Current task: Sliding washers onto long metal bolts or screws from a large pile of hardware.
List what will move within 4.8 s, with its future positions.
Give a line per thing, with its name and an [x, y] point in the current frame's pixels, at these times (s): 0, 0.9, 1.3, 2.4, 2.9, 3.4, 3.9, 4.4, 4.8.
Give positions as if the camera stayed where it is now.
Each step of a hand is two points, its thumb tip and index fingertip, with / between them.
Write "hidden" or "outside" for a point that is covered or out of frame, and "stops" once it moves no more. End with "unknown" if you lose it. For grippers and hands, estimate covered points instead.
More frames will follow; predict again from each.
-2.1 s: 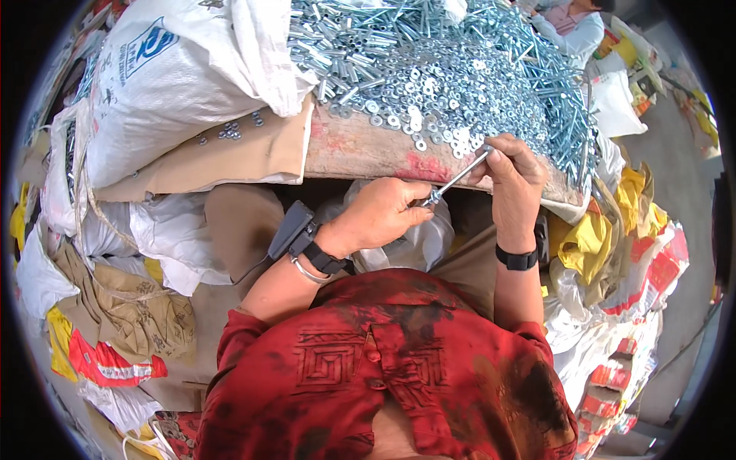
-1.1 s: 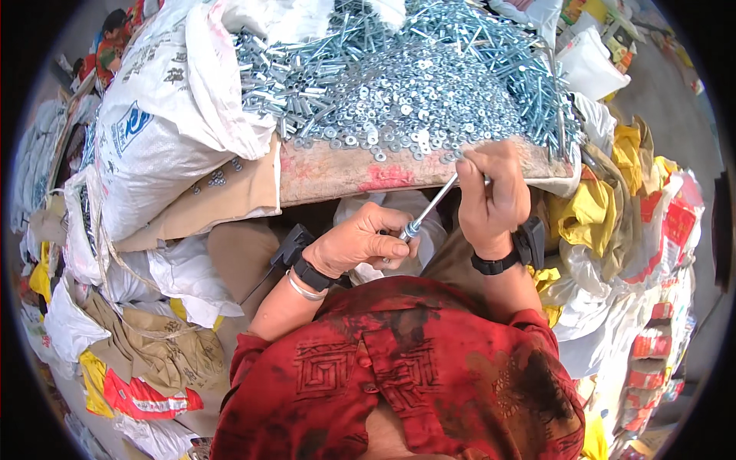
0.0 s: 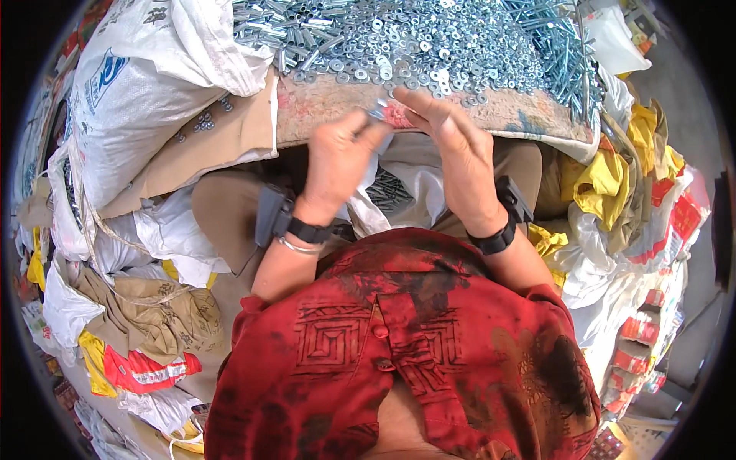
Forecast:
long silver bolt: [378, 115] [446, 126] [430, 179] hidden hidden hidden hidden hidden hidden
long silver bolt: hidden hidden hidden hidden hidden [456, 11] [448, 111] [420, 117] [418, 115]
handful of short metal sleeves: hidden hidden hidden [326, 103] [336, 96] [340, 113] [354, 131] [345, 138] [340, 132]
left hand: [387, 131]/[369, 141] [408, 157]/[401, 149] [389, 126]/[390, 129] [322, 70]/[336, 72] [351, 85]/[358, 85] [329, 83]/[355, 70] [343, 100]/[363, 109] [335, 98]/[347, 110] [330, 96]/[345, 105]
right hand: [444, 115]/[412, 100] [430, 115]/[446, 139] [428, 180]/[440, 176] outside outside outside [525, 102]/[504, 94] [471, 123]/[462, 116] [475, 114]/[465, 108]

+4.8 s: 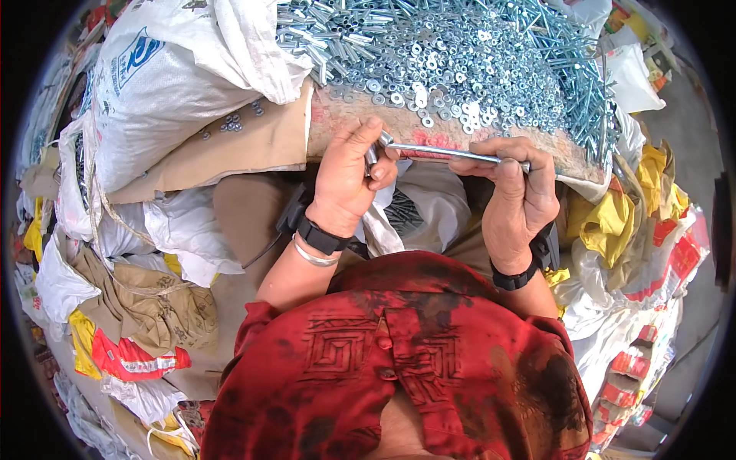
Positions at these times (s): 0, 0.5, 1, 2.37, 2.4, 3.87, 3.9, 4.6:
long silver bolt: [454, 152] [364, 118] [360, 96] [404, 119] [413, 124] [425, 118] [422, 118] [459, 158]
left hand: [366, 118]/[381, 129] [379, 124]/[387, 140] [387, 132]/[387, 135] [402, 158]/[390, 162] [403, 165]/[389, 166] [420, 169]/[409, 172] [418, 168]/[408, 172] [429, 191]/[415, 182]
right hand: [510, 160]/[501, 152] [392, 156]/[404, 165] [398, 89]/[406, 87] [441, 120]/[448, 119] [452, 117]/[454, 121] [485, 91]/[487, 88] [479, 93]/[484, 90] [489, 140]/[492, 131]

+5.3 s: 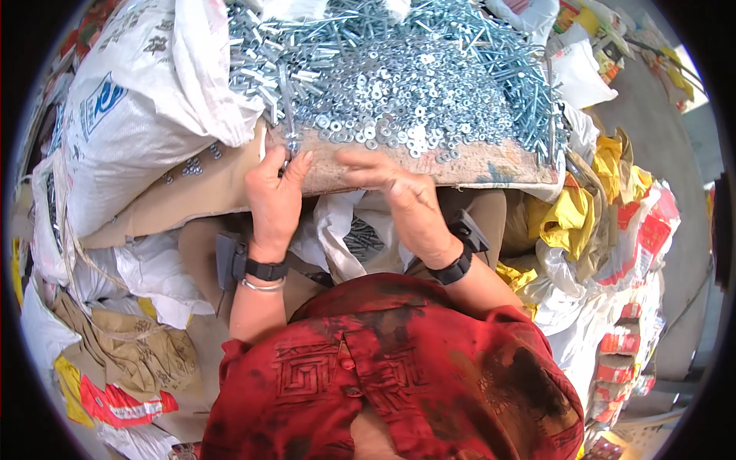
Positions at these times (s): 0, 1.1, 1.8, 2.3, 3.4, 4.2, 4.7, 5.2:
long silver bolt: [287, 113] [349, 128] [425, 182] [430, 206] hidden hidden hidden hidden
long silver bolt: hidden hidden hidden hidden hidden hidden [471, 22] [428, 167]
handful of short metal sleeves: hidden hidden hidden hidden [332, 175] [341, 195] [332, 179] [327, 191]
left hand: [309, 153]/[299, 169] [353, 177]/[337, 185] [397, 211]/[389, 203] [400, 240]/[391, 233] [348, 173]/[352, 172] [342, 170]/[361, 168] [324, 150]/[349, 141] [322, 156]/[342, 162]
right hand: [397, 191]/[348, 169] [393, 173]/[362, 165] [405, 162]/[419, 167] [403, 219]/[415, 221] [425, 31]/[427, 30] [440, 53]/[437, 52] [451, 27]/[453, 29] [439, 162]/[429, 158]

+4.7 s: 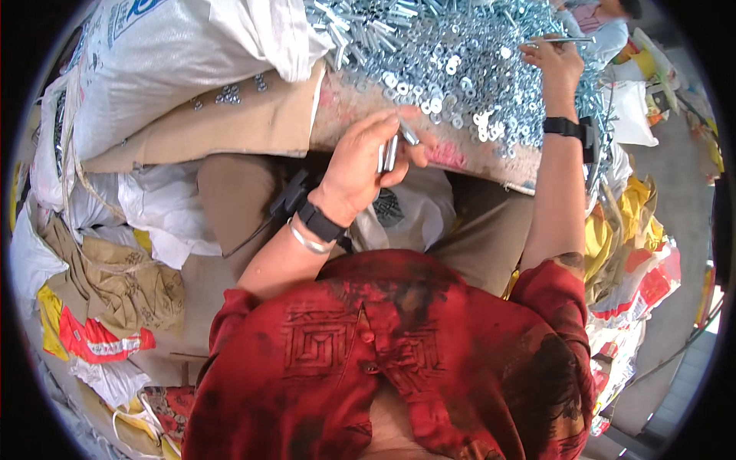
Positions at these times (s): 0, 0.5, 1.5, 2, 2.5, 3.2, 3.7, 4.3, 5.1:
long silver bolt: [560, 40] [502, 172] [434, 197] [400, 139] [367, 89] [352, 87] [395, 99] [459, 191] [442, 150]
handful of short metal sleeves: [391, 149] [385, 162] [380, 162] hidden hidden hidden hidden hidden hidden
small silver washer: hidden hidden hidden hidden hidden hidden hidden [494, 196] [422, 168]
left hand: [392, 117]/[418, 115] [391, 124]/[410, 136] [381, 124]/[402, 136] [387, 128]/[403, 140] [394, 119]/[398, 126] [384, 115]/[385, 128] [391, 143]/[381, 145] [416, 195]/[410, 185] [416, 187]/[404, 179]
right hand: [540, 38]/[539, 39] [516, 171]/[505, 163] [419, 252]/[453, 166] [363, 166]/[394, 121] [512, 141]/[510, 139] [417, 103]/[421, 93] [419, 106]/[430, 104] [503, 192]/[487, 189] [511, 142]/[511, 138]

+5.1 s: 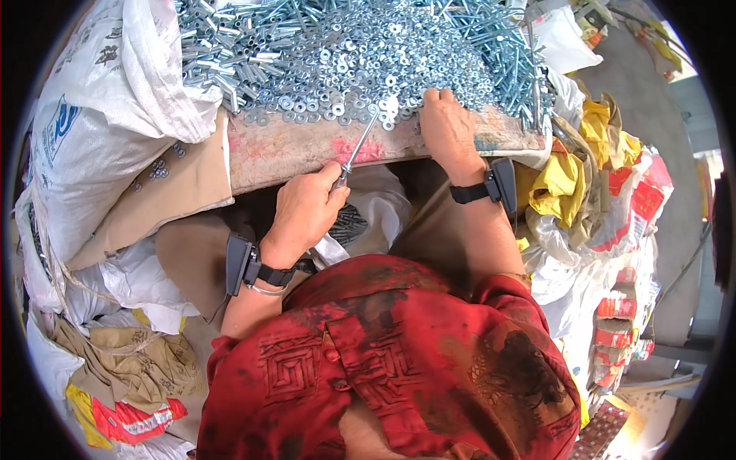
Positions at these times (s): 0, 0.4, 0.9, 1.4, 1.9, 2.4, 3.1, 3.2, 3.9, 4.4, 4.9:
long silver bolt: [360, 145] [378, 157] [365, 147] [380, 153] [380, 164] [357, 133] [359, 122] [367, 138] [376, 206] hidden hidden
small silver washer: [346, 169] [360, 178] [344, 172] [359, 183] [364, 183] [340, 163] [335, 156] [344, 163] hidden hidden hidden
left hand: [346, 189]/[333, 186] [355, 196]/[342, 192] [345, 185]/[330, 181] [352, 201]/[345, 194] [364, 203]/[360, 192] [345, 182]/[344, 171] [341, 173]/[322, 175] [347, 179]/[331, 175] [305, 152]/[324, 148] [315, 156]/[328, 154] [291, 151]/[307, 154]
right hand: [434, 109]/[434, 106] [411, 129]/[400, 115] [377, 140]/[379, 140] [404, 121]/[405, 110] [406, 128]/[416, 117] [336, 154]/[330, 136] [399, 110]/[373, 119] [381, 113]/[359, 120] [388, 182]/[399, 179] [389, 5]/outside [455, 10]/[459, 13]

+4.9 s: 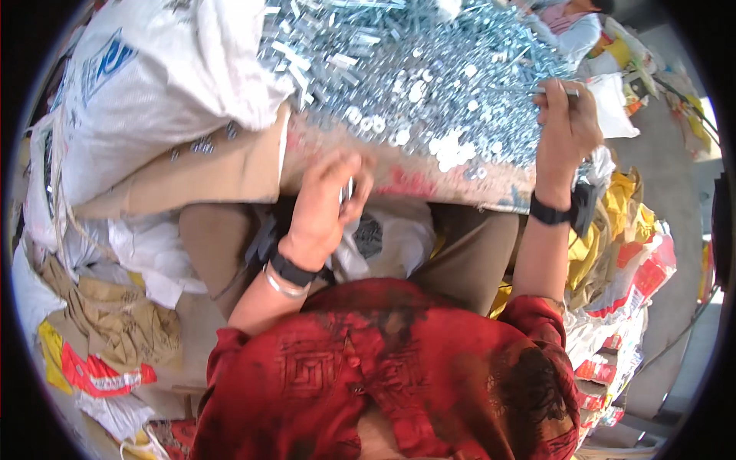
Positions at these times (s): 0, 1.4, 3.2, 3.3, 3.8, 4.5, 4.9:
long silver bolt: [554, 93] [371, 162] [426, 194] [428, 197] [436, 196] [408, 166] [410, 164]
handful of short metal sleeves: [346, 190] [371, 212] hidden hidden hidden hidden hidden
small silver washer: hidden hidden [462, 185] [465, 187] [421, 202] [392, 190] [394, 189]
left hand: [357, 164]/[370, 170] [388, 182]/[395, 192] [387, 215]/[380, 208] [391, 216]/[383, 208] [397, 222]/[389, 215] [391, 210]/[383, 211] [393, 209]/[382, 207]
right hand: [548, 81]/[549, 84] [459, 130]/[453, 133] [468, 179]/[466, 180] [472, 184]/[467, 186] [481, 170]/[469, 164] [475, 135]/[477, 129] [472, 123]/[473, 118]

